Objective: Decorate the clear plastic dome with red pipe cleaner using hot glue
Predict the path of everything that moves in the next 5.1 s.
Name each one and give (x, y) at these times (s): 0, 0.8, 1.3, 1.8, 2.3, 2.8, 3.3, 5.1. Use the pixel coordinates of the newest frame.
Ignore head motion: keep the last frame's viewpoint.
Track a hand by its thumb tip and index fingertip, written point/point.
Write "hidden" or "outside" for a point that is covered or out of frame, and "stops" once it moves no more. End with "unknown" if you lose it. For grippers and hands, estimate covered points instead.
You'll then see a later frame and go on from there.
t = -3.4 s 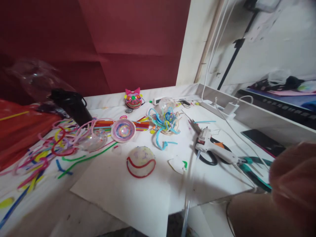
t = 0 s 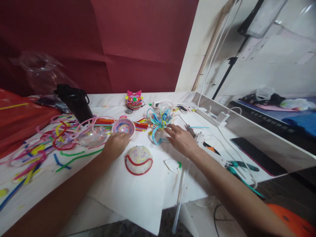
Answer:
rainbow pipe cleaner dome: (123, 128) (123, 128) (123, 128) (123, 128) (123, 128) (124, 129) (123, 137) (118, 135)
left hand: (130, 138)/(130, 138) (127, 167)/(131, 147) (128, 166)/(133, 149) (127, 162)/(132, 150) (112, 135)/(115, 129) (118, 124)/(121, 123) (118, 149)/(118, 143) (117, 144)/(123, 140)
right hand: (169, 137)/(164, 130) (151, 167)/(148, 151) (157, 157)/(149, 151) (158, 160)/(149, 152) (163, 161)/(152, 152) (173, 170)/(161, 162) (176, 181)/(165, 170) (196, 173)/(196, 168)

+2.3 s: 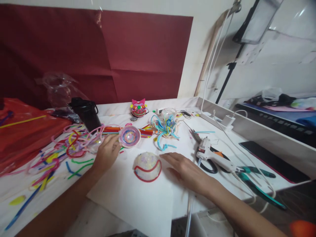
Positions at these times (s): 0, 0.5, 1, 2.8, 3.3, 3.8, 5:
rainbow pipe cleaner dome: (129, 136) (131, 136) (130, 144) (125, 142) stops
left hand: (120, 142)/(122, 136) (125, 131)/(127, 130) (125, 155)/(125, 150) (124, 150)/(130, 146) unknown
right hand: (170, 167)/(158, 158) (180, 176)/(168, 167) (185, 187)/(172, 176) (205, 180)/(205, 174) (232, 165)/(227, 163) (253, 163)/(250, 161) (153, 140)/(154, 139)

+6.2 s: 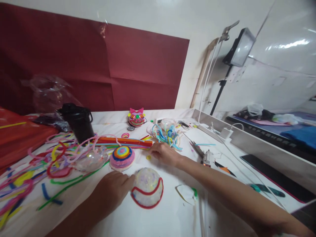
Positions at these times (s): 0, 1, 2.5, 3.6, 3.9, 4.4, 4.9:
left hand: (130, 180)/(135, 179) (123, 179)/(136, 172) (134, 201)/(141, 178) (136, 185)/(141, 174) (136, 187)/(139, 173) (131, 188)/(131, 193) (132, 189)/(133, 191)
right hand: (154, 153)/(148, 156) (154, 160)/(150, 161) (156, 206)/(149, 173) (158, 200)/(153, 168) (159, 198)/(153, 168) stops

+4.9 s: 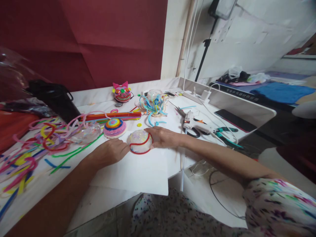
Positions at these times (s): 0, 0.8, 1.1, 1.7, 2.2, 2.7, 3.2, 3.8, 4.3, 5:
clear plastic dome with red pipe cleaner trim: (140, 142) (140, 140) (140, 140) (136, 128) (134, 126) (137, 128) (137, 129) (139, 131) (137, 129) (142, 124)
left hand: (126, 148)/(127, 150) (128, 148)/(128, 149) (130, 149)/(127, 150) (121, 138)/(123, 137) (114, 133)/(119, 132) (118, 135)/(120, 137) (122, 136)/(122, 135) (124, 138)/(125, 137) (125, 133)/(122, 132) (131, 130)/(131, 125)
right hand: (149, 149)/(142, 132) (150, 148)/(143, 130) (149, 150)/(143, 128) (145, 140)/(142, 112) (141, 142)/(141, 111) (147, 139)/(143, 118) (149, 138)/(140, 123) (150, 141)/(141, 124) (149, 141)/(142, 121) (155, 135)/(147, 118)

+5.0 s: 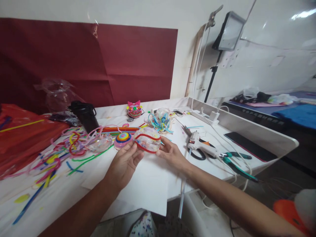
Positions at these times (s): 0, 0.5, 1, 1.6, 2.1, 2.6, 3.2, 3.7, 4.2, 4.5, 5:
clear plastic dome with red pipe cleaner trim: (147, 140) (148, 141) (146, 140) (147, 133) (153, 140) (152, 141) (151, 143) (152, 142) (153, 143) stops
white hot glue gun: (198, 143) (198, 143) (198, 143) (198, 143) (198, 139) (221, 134) (191, 153) (183, 155) (178, 154) stops
left hand: (137, 145)/(137, 141) (137, 146)/(137, 144) (143, 143)/(140, 142) (142, 139)/(142, 136) (150, 146)/(147, 145) (151, 145)/(149, 145) (150, 145)/(150, 145) (151, 146)/(152, 146) (152, 148)/(148, 145) stops
right hand: (156, 152)/(152, 135) (158, 155)/(154, 138) (173, 137)/(169, 136) (221, 149)/(215, 146) (206, 149)/(198, 143) (222, 150)/(217, 142) (200, 182)/(188, 165) (191, 184)/(181, 166) (189, 183)/(176, 165) (190, 184)/(178, 167) (189, 182)/(179, 170)

